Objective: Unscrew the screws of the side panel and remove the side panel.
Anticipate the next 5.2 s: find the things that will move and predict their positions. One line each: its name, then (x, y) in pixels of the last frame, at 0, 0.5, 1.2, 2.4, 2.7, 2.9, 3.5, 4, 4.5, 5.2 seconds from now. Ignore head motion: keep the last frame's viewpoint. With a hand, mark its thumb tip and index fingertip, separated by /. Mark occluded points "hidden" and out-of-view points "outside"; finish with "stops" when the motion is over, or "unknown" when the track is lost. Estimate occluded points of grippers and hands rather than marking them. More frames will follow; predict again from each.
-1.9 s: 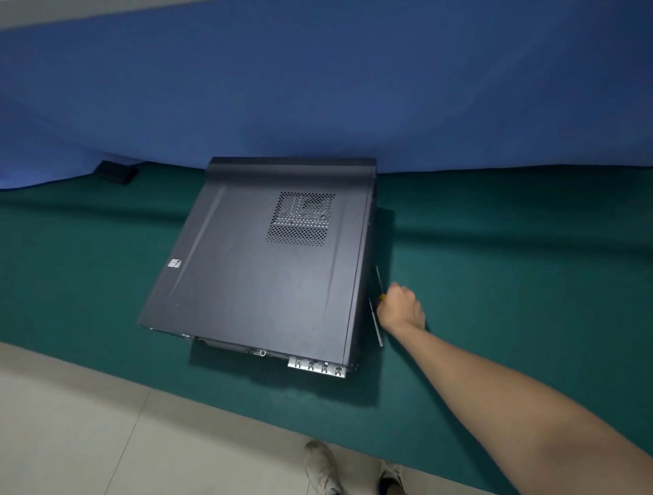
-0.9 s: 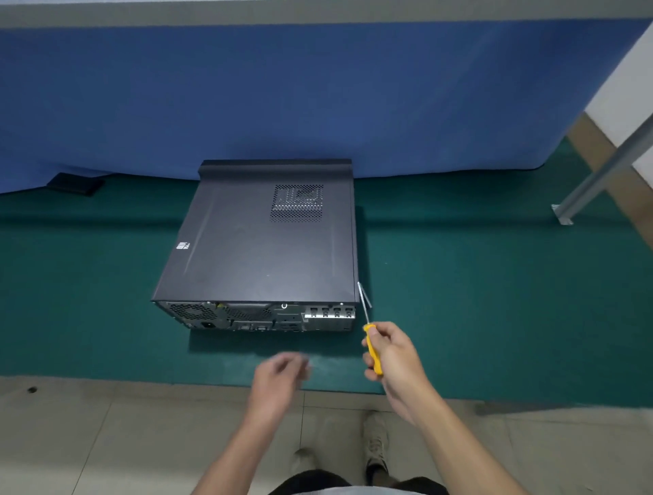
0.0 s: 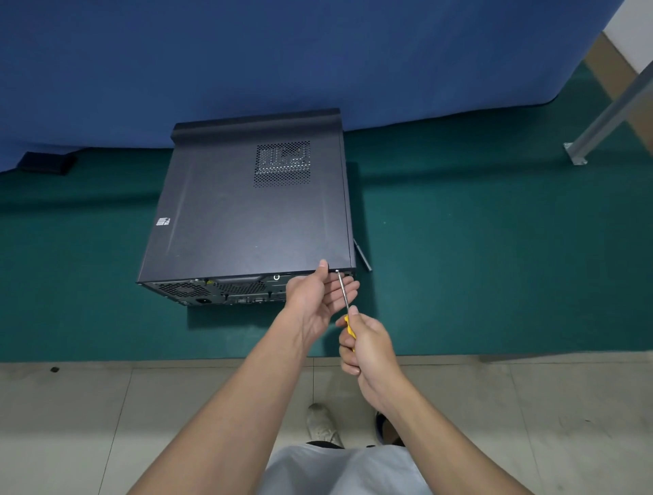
yellow-handled screwdriver: (348, 319) (346, 318) (345, 317) (339, 302) (337, 315) (342, 315) (343, 315) (342, 316) (337, 320) (342, 321)
right hand: (350, 305)/(341, 325) (348, 307)/(339, 325) (345, 307)/(338, 321) (339, 299)/(329, 324) (336, 310)/(323, 324) (337, 314)/(334, 328) (334, 324)/(338, 331) (332, 323)/(335, 330) (331, 319)/(322, 332) (331, 317)/(327, 328)

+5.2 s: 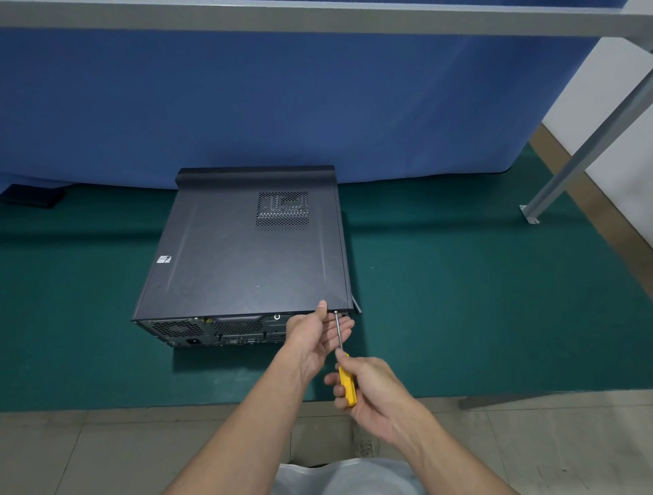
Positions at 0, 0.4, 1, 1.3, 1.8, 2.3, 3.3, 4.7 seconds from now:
yellow-handled screwdriver: (343, 360) (342, 361) (338, 359) (340, 360) (341, 359) (343, 360) (344, 359) (414, 300)
left hand: (329, 305)/(341, 319) (329, 305)/(342, 319) (328, 306)/(340, 319) (328, 305)/(342, 319) (328, 305)/(340, 319) (328, 305)/(342, 319) (342, 309)/(345, 320) (390, 304)/(385, 302)
right hand: (332, 356)/(328, 368) (334, 355)/(326, 368) (329, 363)/(323, 370) (334, 362)/(324, 370) (330, 363)/(331, 367) (339, 356)/(327, 372) (334, 361)/(331, 370) (389, 303)/(391, 309)

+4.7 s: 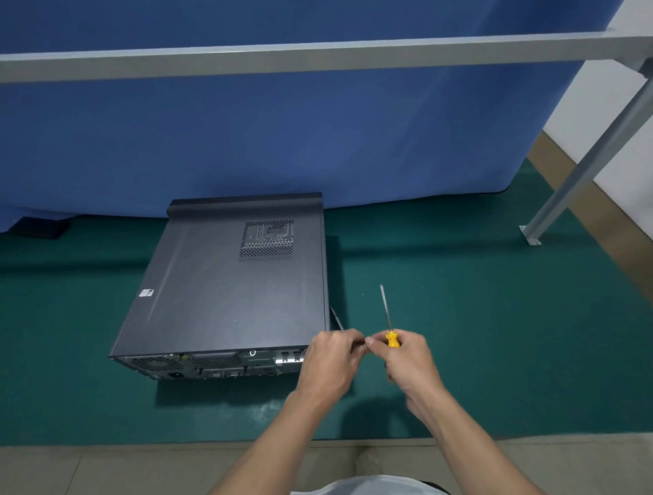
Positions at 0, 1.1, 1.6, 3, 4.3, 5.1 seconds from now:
yellow-handled screwdriver: (392, 336) (359, 243) (361, 251) (248, 359) (158, 405) (158, 406)
left hand: (367, 340)/(364, 337) (321, 261)/(303, 246) (320, 259)/(303, 246) (210, 350)/(216, 339) (166, 347)/(181, 363) (168, 347)/(180, 363)
right hand: (367, 339)/(368, 345) (362, 246)/(363, 250) (358, 253)/(366, 253) (244, 356)/(235, 378) (165, 399)/(146, 417) (166, 395)/(145, 414)

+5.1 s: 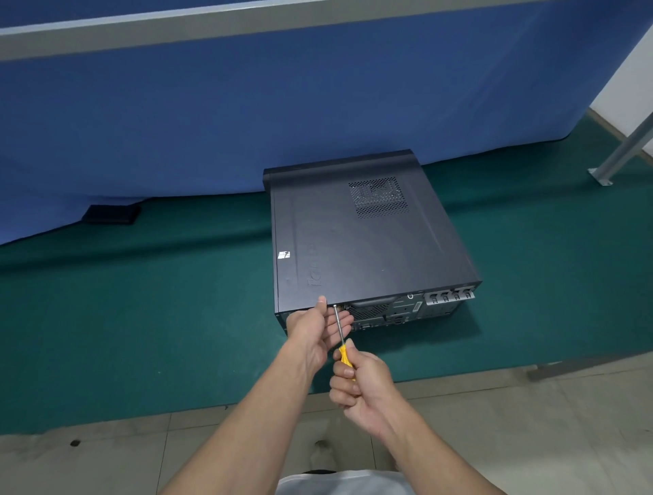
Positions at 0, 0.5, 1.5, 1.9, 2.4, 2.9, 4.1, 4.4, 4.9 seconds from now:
left hand: (327, 300)/(340, 313) (345, 321)/(342, 314) (340, 318)/(341, 315) stops
right hand: (344, 340)/(338, 356) (342, 337)/(338, 358) (337, 378)/(342, 373) (339, 378)/(334, 374) (350, 370)/(343, 373) (345, 375)/(341, 373) (338, 384)/(348, 369) (345, 384)/(345, 370) (346, 382)/(346, 373)

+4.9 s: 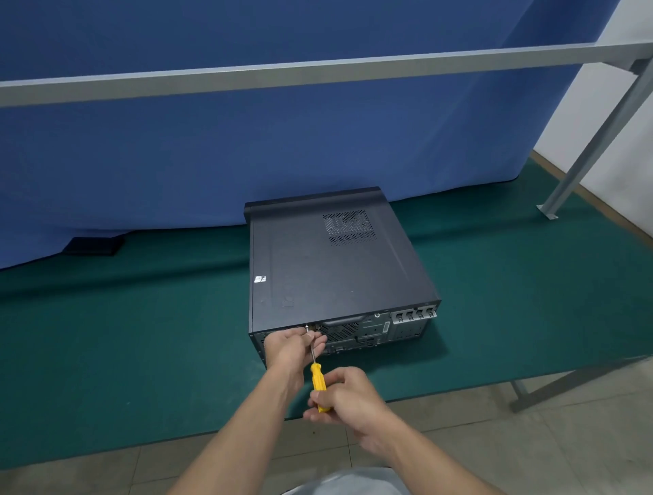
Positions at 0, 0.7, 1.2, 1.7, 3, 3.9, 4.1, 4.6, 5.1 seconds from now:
yellow-handled screwdriver: (316, 368) (316, 370) (316, 370) (317, 369) (323, 366) (410, 302) (441, 270) (433, 234) (411, 237)
left hand: (310, 339)/(309, 332) (310, 337)/(311, 330) (308, 336)/(307, 330) (311, 337)/(314, 331) (309, 330)/(311, 333) (379, 307)/(383, 311) (399, 276)/(399, 264) (386, 220)/(369, 210) (385, 221)/(368, 212)
right hand: (314, 397)/(315, 389) (313, 387)/(315, 383) (315, 386)/(310, 388) (312, 389)/(306, 390) (320, 383)/(322, 381) (383, 308)/(383, 313) (416, 277)/(417, 280) (432, 242)/(437, 244) (412, 241)/(417, 242)

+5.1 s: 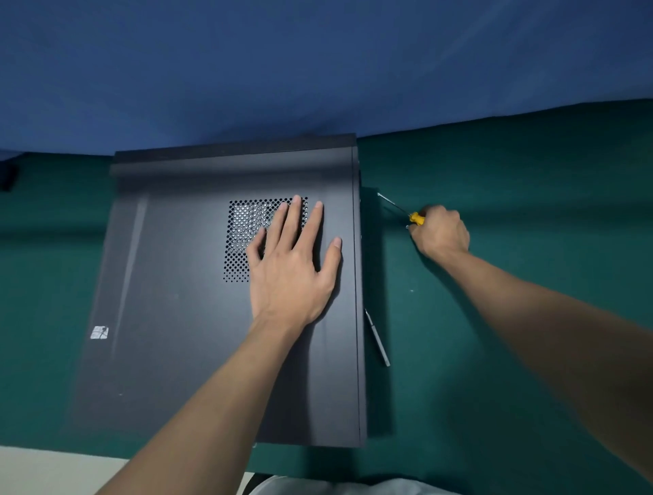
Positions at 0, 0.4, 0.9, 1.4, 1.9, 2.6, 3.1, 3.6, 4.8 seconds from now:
yellow-handled screwdriver: (415, 217) (443, 228) (397, 379) outside outside outside (325, 494) outside outside
left hand: (333, 240)/(314, 204) (331, 241)/(311, 208) (292, 364)/(294, 323) (287, 452)/(286, 431) (322, 443)/(336, 458) (325, 442)/(336, 451) (326, 441)/(335, 450) (336, 459)/(338, 458) (330, 458)/(332, 450)
right hand: (413, 225)/(422, 226) (436, 237)/(441, 236) (384, 374)/(386, 387) outside outside outside outside outside outside

